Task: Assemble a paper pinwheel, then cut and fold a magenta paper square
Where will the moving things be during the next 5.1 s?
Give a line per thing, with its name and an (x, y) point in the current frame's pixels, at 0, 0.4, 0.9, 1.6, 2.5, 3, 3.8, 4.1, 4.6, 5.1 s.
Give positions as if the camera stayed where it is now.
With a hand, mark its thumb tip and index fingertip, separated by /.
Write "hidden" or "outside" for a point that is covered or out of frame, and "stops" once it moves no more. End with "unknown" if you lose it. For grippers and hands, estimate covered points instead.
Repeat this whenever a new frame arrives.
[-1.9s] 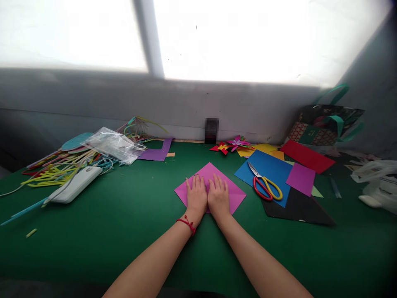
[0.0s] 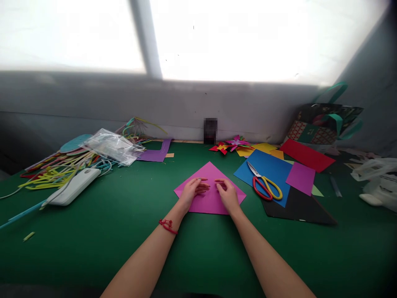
large creased magenta paper square: (210, 192) (211, 192) (215, 175) (215, 178) (219, 191) (213, 202) (210, 204) (210, 204) (208, 195) (207, 195)
left hand: (200, 179)/(206, 180) (209, 187)/(214, 189) (187, 175)/(184, 170) (194, 179)/(193, 176) (193, 177)/(193, 176) (189, 183)/(191, 180) (205, 194)/(207, 183) unknown
right hand: (219, 183)/(215, 181) (226, 182)/(231, 174) (230, 177)/(232, 177) (242, 171)/(235, 174) (244, 171)/(245, 170) (240, 175)/(235, 170) (227, 197)/(214, 194) (240, 218)/(220, 210) (221, 206)/(221, 211) (219, 203)/(223, 210)

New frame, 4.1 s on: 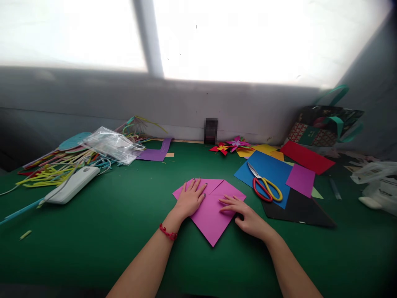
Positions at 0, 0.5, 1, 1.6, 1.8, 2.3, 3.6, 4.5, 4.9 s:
large creased magenta paper square: (211, 204) (209, 195) stops
right hand: (240, 219)/(221, 211) (222, 207)/(222, 212) (220, 204)/(224, 211) (217, 201)/(223, 208) (219, 201)/(224, 209) (220, 202)/(223, 209) (218, 201)/(222, 203) (214, 187)/(213, 181) (213, 189)/(211, 181)

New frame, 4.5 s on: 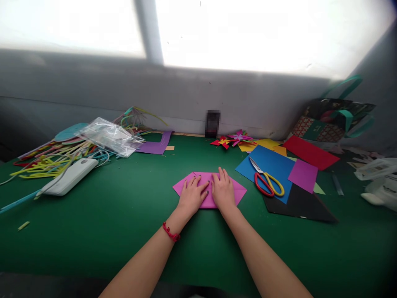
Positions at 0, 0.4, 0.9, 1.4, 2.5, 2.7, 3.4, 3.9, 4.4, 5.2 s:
right hand: (215, 181)/(214, 175) (214, 183)/(212, 175) (214, 183)/(212, 175) (215, 183)/(213, 175) (216, 183)/(215, 175) (221, 179)/(217, 175) (217, 177)/(211, 174) (226, 177)/(220, 175) (231, 178)/(227, 175) (231, 178)/(226, 175)

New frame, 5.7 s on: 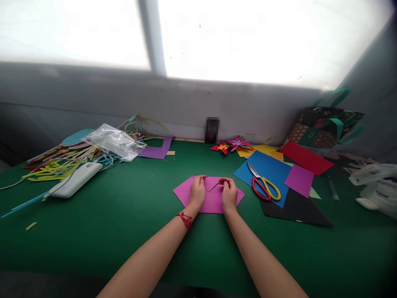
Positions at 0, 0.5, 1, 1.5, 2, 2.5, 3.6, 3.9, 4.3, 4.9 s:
large creased magenta paper square: (208, 194) (208, 194) (208, 196) (206, 175) (215, 173) (212, 181) (212, 181) (212, 185) (212, 185) (210, 191)
left hand: (202, 179)/(207, 177) (195, 174)/(200, 174) (199, 185)/(198, 181) (192, 169)/(188, 171) (201, 175)/(201, 173) (200, 177)/(200, 172) (205, 195)/(216, 191) (207, 195)/(215, 195) (211, 191)/(213, 180) (210, 195)/(208, 183)
right hand: (226, 182)/(222, 180) (226, 181)/(223, 179) (225, 181)/(222, 180) (229, 173)/(231, 169) (225, 176)/(226, 171) (234, 171)/(230, 174) (242, 176)/(241, 170) (213, 186)/(213, 178) (213, 188)/(213, 180) (216, 184)/(218, 172)

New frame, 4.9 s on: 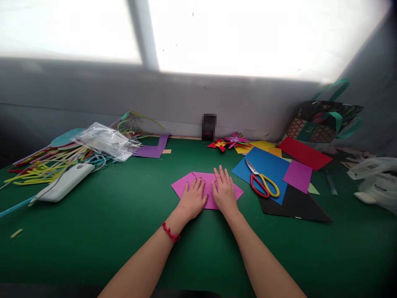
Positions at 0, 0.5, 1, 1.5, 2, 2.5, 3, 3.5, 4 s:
large creased magenta paper square: (207, 190) (208, 190) (207, 190) (207, 191) (207, 190) (207, 190) (208, 185) (206, 185) (206, 177)
left hand: (208, 194)/(205, 182) (207, 187)/(203, 176) (207, 186)/(199, 174) (206, 186)/(199, 174) (206, 208)/(209, 200) (199, 208)/(205, 203) (198, 199)/(201, 198) (197, 198)/(205, 194) (195, 189)/(203, 185)
right hand: (213, 183)/(215, 171) (210, 186)/(214, 176) (210, 185)/(218, 175) (211, 185)/(217, 175) (218, 185)/(213, 178) (215, 213)/(209, 199) (218, 199)/(214, 199) (219, 197)/(213, 194) (220, 193)/(212, 187)

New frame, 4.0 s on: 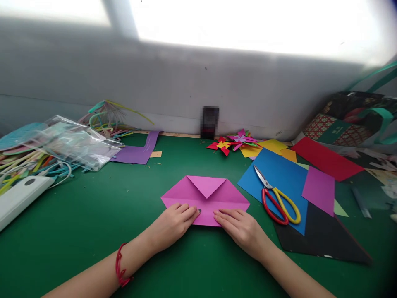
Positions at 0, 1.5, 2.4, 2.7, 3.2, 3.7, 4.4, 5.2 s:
left hand: (191, 221)/(201, 213) (195, 224)/(202, 218) (195, 212)/(196, 213) (196, 205)/(197, 209) (195, 217)/(202, 209) (195, 215)/(198, 215) (194, 216)/(198, 219) (193, 216)/(194, 222)
right hand: (226, 227)/(214, 219) (226, 227)/(213, 218) (222, 212)/(219, 214) (220, 206)/(221, 208) (220, 211)/(220, 212) (221, 214)/(219, 213) stops

